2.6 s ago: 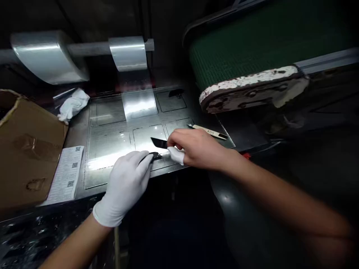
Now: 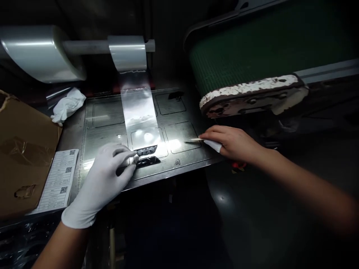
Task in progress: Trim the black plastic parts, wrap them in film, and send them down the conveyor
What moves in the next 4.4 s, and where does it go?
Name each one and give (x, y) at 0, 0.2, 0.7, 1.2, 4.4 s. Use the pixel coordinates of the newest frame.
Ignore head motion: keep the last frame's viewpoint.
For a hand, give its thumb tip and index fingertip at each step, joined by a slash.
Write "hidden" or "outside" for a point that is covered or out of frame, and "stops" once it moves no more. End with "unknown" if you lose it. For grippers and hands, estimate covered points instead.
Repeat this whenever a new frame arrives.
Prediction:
black plastic part: (148, 161) (146, 156) (146, 212) (92, 266) hidden
beige utility knife: (201, 140) (192, 131) (195, 129) stops
left hand: (136, 162)/(140, 154) (140, 163)/(150, 156) (135, 221)/(147, 215) outside (207, 179)/(205, 156)
right hand: (219, 142)/(198, 137) (211, 142)/(194, 129) (150, 236)/(152, 228) (130, 240)/(133, 231) (226, 168)/(222, 164)

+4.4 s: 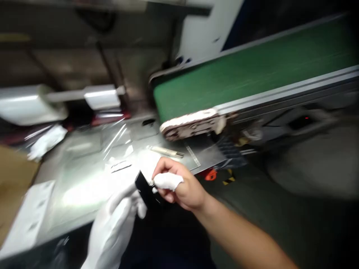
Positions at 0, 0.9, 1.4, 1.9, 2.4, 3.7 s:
black plastic part: (147, 191) (130, 223) (133, 224) (126, 229) (122, 232) (120, 246)
left hand: (146, 198)/(151, 178) (125, 220)/(135, 215) (129, 220)/(139, 221) (122, 222)/(133, 230) (119, 225)/(127, 230) (114, 243)/(124, 231)
right hand: (152, 188)/(157, 184) (137, 216)/(141, 215) (140, 217)/(143, 216) (132, 222)/(138, 221) (128, 226)/(135, 224) (133, 239)/(129, 223)

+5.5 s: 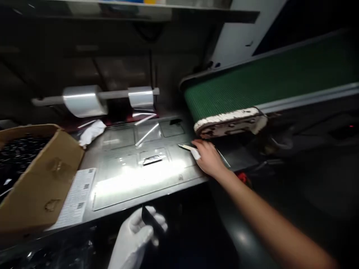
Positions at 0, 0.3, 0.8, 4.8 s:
black plastic part: (153, 223) (167, 213) (157, 228) (156, 215)
beige utility knife: (191, 149) (194, 155) (173, 217) (179, 213)
left hand: (154, 221)/(153, 209) (165, 210)/(170, 197) (150, 231)/(163, 212) (158, 215)/(157, 205)
right hand: (198, 153)/(191, 144) (195, 161)/(190, 152) (177, 232)/(164, 221) (190, 212)/(182, 212)

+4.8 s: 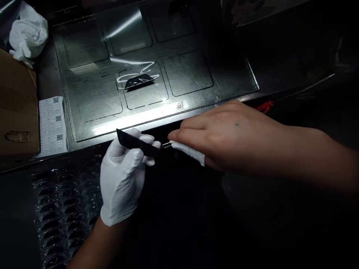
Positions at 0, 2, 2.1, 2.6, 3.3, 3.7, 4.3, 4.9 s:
black plastic part: (138, 144) hidden hidden hidden (179, 147) (142, 132) (130, 60) (135, 70)
beige utility knife: (175, 143) (226, 65) stops

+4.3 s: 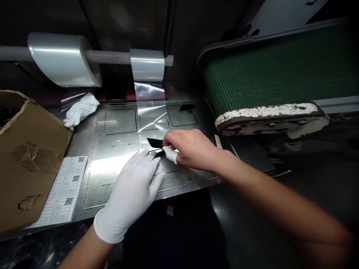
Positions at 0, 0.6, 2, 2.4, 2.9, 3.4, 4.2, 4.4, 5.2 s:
black plastic part: (158, 153) (158, 153) (158, 153) (158, 153) (150, 194) (141, 244) outside outside hidden
beige utility knife: (218, 142) (218, 142) (164, 144) (197, 139) (193, 148) (197, 151) stops
left hand: (164, 173)/(165, 169) (159, 171)/(162, 165) (142, 152)/(145, 147) (146, 152)/(147, 152) (150, 169)/(156, 170) (127, 268)/(127, 252) outside outside (163, 152)/(166, 148)
right hand: (177, 149)/(169, 147) (176, 147)/(173, 146) (177, 145)/(160, 143) (209, 143)/(200, 142) (201, 172)/(192, 157) (141, 261)/(149, 250) (144, 245)/(140, 238) (150, 232)/(148, 225) (168, 200)/(169, 204)

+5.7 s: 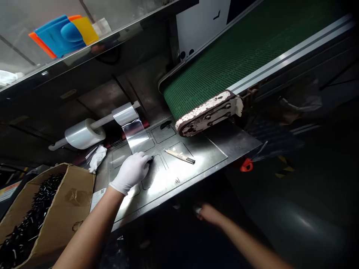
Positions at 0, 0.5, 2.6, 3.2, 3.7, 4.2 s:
black plastic part: hidden hidden outside (170, 160) (151, 220) (167, 222)
right hand: (192, 207)/(193, 210) (191, 208)/(192, 210) outside (179, 149)/(179, 145) (158, 203)/(160, 209) (171, 207)/(175, 216)

